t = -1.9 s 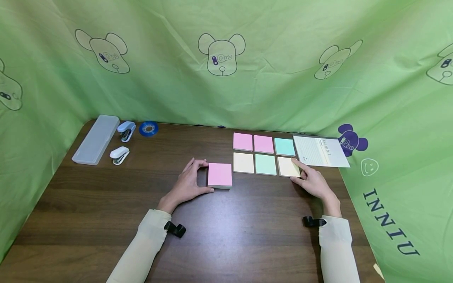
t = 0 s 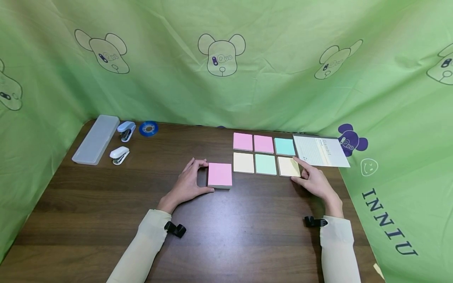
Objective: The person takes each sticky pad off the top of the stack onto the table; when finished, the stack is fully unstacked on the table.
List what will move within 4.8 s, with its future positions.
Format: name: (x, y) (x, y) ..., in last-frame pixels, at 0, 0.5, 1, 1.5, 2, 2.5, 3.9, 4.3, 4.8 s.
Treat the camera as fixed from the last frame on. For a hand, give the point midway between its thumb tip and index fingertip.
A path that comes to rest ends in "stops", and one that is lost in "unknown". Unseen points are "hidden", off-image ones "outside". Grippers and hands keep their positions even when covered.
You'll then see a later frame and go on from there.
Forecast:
right hand: (298, 168) (293, 167) (284, 166) (273, 166) (261, 169) (248, 174) (228, 175) (229, 177) (231, 177)

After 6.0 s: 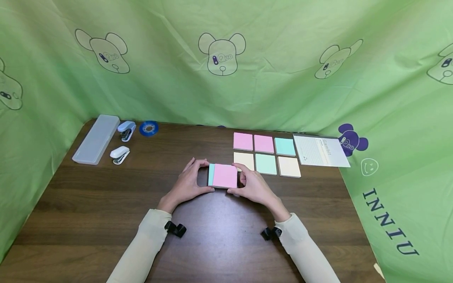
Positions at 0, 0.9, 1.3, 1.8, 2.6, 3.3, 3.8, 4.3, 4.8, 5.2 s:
pink sticky note pad: (225, 176) (230, 178) (232, 179) (235, 181) (244, 183) (244, 187) stops
right hand: (233, 178) (237, 180) (239, 182) (243, 184) (252, 186) (252, 190) stops

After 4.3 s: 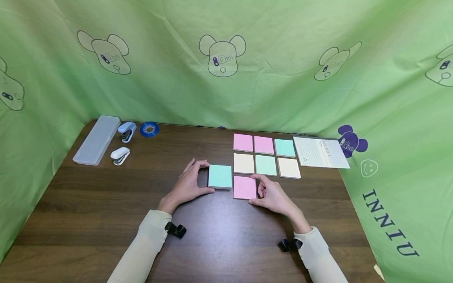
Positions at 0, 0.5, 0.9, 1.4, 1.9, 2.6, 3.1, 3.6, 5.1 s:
right hand: (253, 191) (253, 191) (253, 191) (253, 191) (252, 190) (241, 182) (233, 179) stops

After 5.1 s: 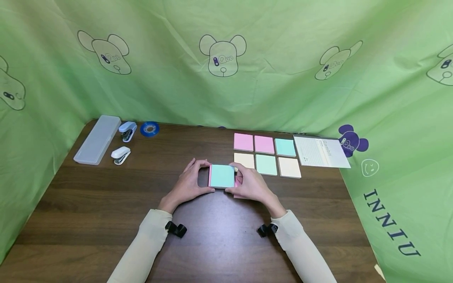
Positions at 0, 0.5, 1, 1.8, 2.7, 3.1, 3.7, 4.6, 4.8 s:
mint green sticky note pad: (223, 176) (226, 175) (234, 177) (252, 182) (268, 186) (271, 188) stops
right hand: (230, 178) (233, 178) (242, 180) (259, 186) (276, 190) stops

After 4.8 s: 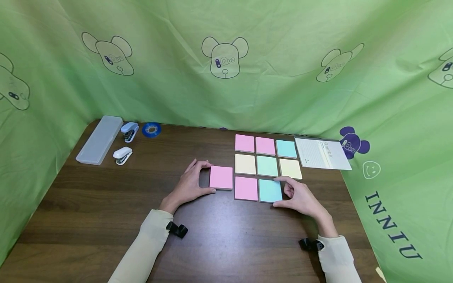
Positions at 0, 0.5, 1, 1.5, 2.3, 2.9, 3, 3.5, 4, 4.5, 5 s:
pink sticky note pad: (222, 178) (222, 178) (222, 178) (222, 178) (222, 178) (222, 177) (223, 177) (226, 171) (228, 159) (224, 151) (222, 151)
right hand: (277, 194) (265, 186) (245, 181) (232, 179) (229, 179) (230, 179) (231, 178) (234, 173) (235, 161) (232, 153) (229, 153)

